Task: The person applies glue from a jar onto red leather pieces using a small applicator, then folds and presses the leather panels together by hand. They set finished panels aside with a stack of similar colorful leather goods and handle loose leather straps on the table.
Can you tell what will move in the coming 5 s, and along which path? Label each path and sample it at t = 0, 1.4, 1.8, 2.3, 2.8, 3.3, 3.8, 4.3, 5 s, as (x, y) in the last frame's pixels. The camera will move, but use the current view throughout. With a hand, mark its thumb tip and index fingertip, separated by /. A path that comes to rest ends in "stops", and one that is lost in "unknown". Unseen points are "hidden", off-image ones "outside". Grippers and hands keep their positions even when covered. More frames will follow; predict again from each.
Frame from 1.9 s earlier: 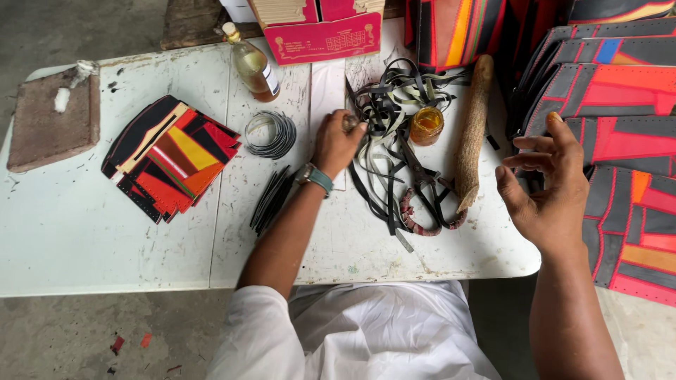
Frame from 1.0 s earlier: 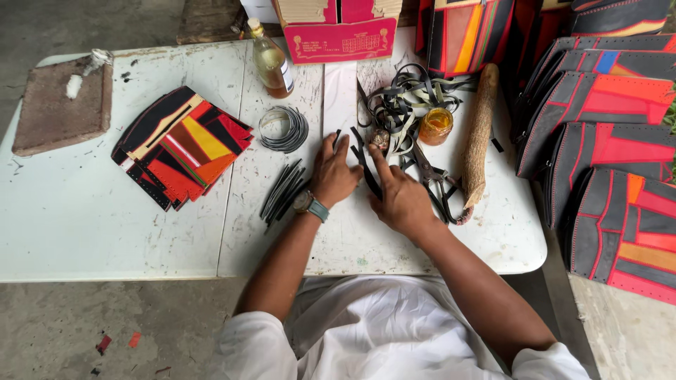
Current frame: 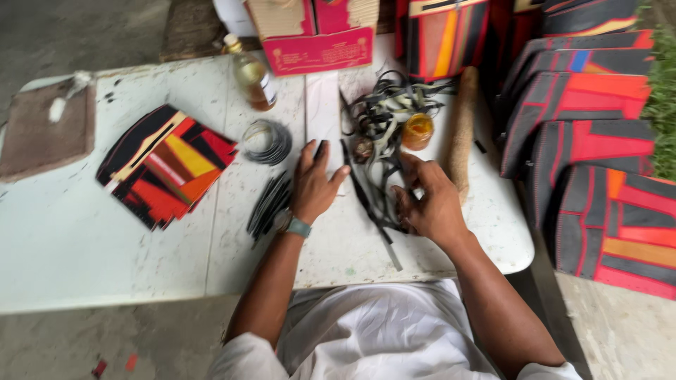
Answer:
patchwork leather pouch with zipper: (589, 42) (556, 21) outside (436, 173) (376, 198) (327, 169) (230, 197) (350, 215) (364, 204)
left hand: (348, 169)/(326, 140) outside outside (351, 281)/(325, 213) (301, 234)/(319, 189) (327, 213)/(318, 186) (246, 242)/(231, 213) (340, 247)/(337, 213) (330, 254)/(339, 212)
right hand: (398, 190)/(403, 154) (546, 94)/(626, 23) (632, 72)/outside (528, 160)/(527, 80) (445, 166)/(480, 107) (399, 170)/(439, 119) (412, 102)/(466, 48) (405, 203)/(419, 121) (421, 210)/(449, 125)

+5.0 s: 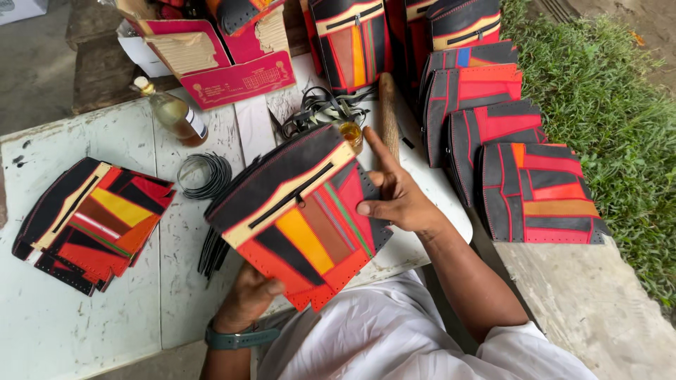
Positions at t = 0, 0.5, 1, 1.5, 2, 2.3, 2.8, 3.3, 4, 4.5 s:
patchwork leather pouch with zipper: (301, 216) (210, 221) (183, 215) (226, 208) (247, 207) (254, 202) (267, 198) (273, 191) (298, 216) (312, 229)
left hand: (283, 273)/(286, 230) (229, 266)/(211, 240) (210, 263)/(186, 241) (238, 257)/(221, 234) (246, 254)/(234, 231) (252, 248)/(243, 227) (259, 241)/(252, 216) (281, 243)/(274, 218) (282, 256)/(276, 223) (292, 267)/(288, 234)
right hand: (357, 211)/(366, 130) (356, 167)/(362, 108) (361, 161)/(335, 140) (377, 140)/(351, 136) (380, 142)/(352, 139) (392, 150)/(361, 139) (375, 202)/(373, 142) (378, 180)/(390, 130) (432, 178)/(394, 141) (393, 177)/(352, 140)

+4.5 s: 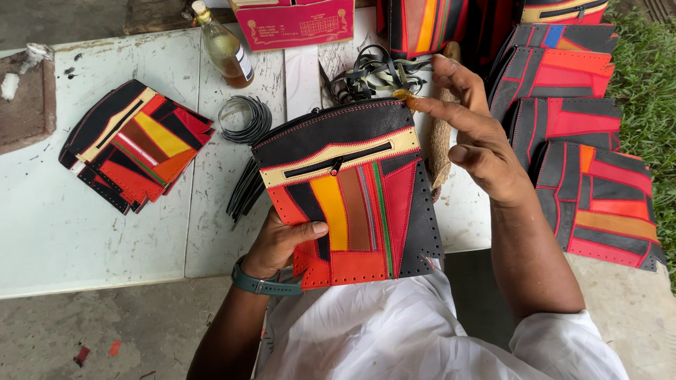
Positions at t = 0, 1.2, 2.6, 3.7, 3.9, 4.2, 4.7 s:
patchwork leather pouch with zipper: (349, 193) (295, 176) (312, 172) (300, 170) (320, 175) (320, 171) (294, 154)
left hand: (322, 227)/(323, 194) (287, 215)/(281, 185) (299, 215)/(294, 184) (296, 214)/(290, 186) (307, 217)/(303, 188) (306, 217)/(302, 185) (288, 205)/(280, 177)
right hand: (457, 153)/(417, 106) (401, 131)/(404, 110) (427, 179)/(392, 137) (429, 146)/(421, 117) (433, 160)/(412, 106) (422, 166)/(391, 112) (413, 180)/(384, 139)

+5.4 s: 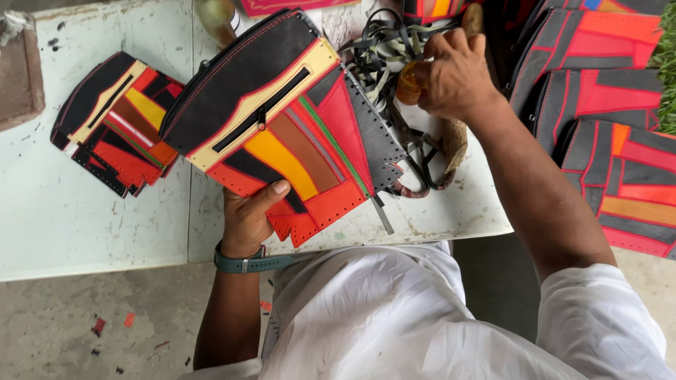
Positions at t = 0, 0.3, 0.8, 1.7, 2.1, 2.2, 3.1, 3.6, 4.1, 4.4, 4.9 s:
patchwork leather pouch with zipper: (281, 129) (295, 133) (303, 128) (249, 112) (252, 116) (256, 115) (323, 166) (315, 181) (297, 169) (303, 163) (329, 177)
left hand: (284, 182)/(272, 153) (293, 186)/(284, 155) (296, 184)/(287, 155) (266, 179)/(247, 151) (265, 179)/(246, 154) (264, 176)/(246, 150) (310, 192)/(322, 153) (302, 198)/(318, 158) (284, 188)/(288, 156) (290, 185)/(296, 155) (315, 182)/(331, 147)
right hand: (426, 97)/(414, 77) (430, 107)/(414, 64) (423, 136)/(386, 87) (453, 120)/(436, 93) (445, 91)/(412, 81) (446, 91)/(409, 85) (418, 150)/(387, 80) (428, 141)/(408, 107) (416, 112)/(409, 87) (433, 112)/(424, 81) (430, 151)/(405, 88)

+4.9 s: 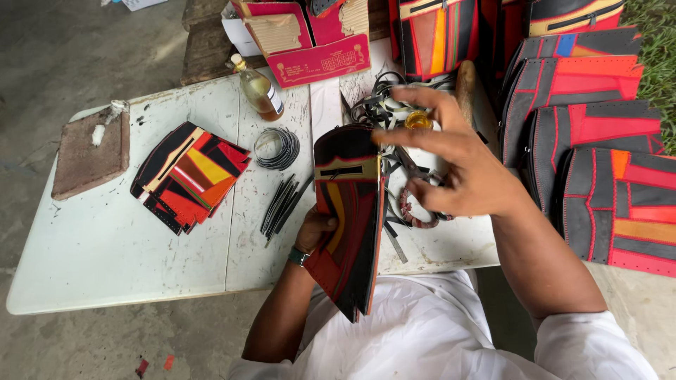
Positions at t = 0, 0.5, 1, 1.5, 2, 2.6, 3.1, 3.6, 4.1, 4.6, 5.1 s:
patchwork leather pouch with zipper: (349, 216) (347, 192) (340, 171) (347, 154) (349, 167) (355, 198) (361, 212) (350, 165) (325, 183) (330, 175) (342, 163)
left hand: (336, 220)/(350, 190) (341, 205)/(357, 185) (336, 191)/(350, 176) (339, 183)/(352, 163) (340, 191)/(361, 175) (346, 209)/(363, 182) (348, 216)/(365, 187) (344, 188)/(360, 174) (321, 202)/(330, 185) (325, 199)/(333, 180) (337, 187)/(346, 169)
right hand: (421, 185)/(392, 137) (419, 230)/(384, 188) (432, 161)/(421, 137) (419, 153)/(414, 123) (401, 220)/(371, 185) (417, 206)/(385, 180) (418, 198)/(394, 153) (400, 281)/(370, 258) (429, 152)/(421, 122) (438, 163)/(430, 137) (417, 287)/(377, 253)

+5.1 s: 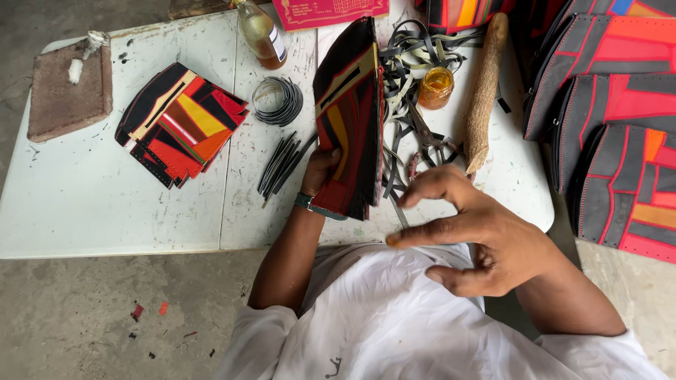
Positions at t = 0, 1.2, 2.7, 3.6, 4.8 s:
patchwork leather pouch with zipper: (349, 121) (353, 158) (366, 151) (307, 105) (298, 107)
left hand: (341, 147)/(352, 129) (344, 168)/(360, 141) (354, 169)/(370, 144) (314, 157)/(304, 131) (317, 166)/(301, 144)
right hand: (427, 261)/(389, 224) (425, 163)/(399, 128) (430, 169)/(409, 138) (451, 115)/(444, 82) (449, 185)/(446, 115)

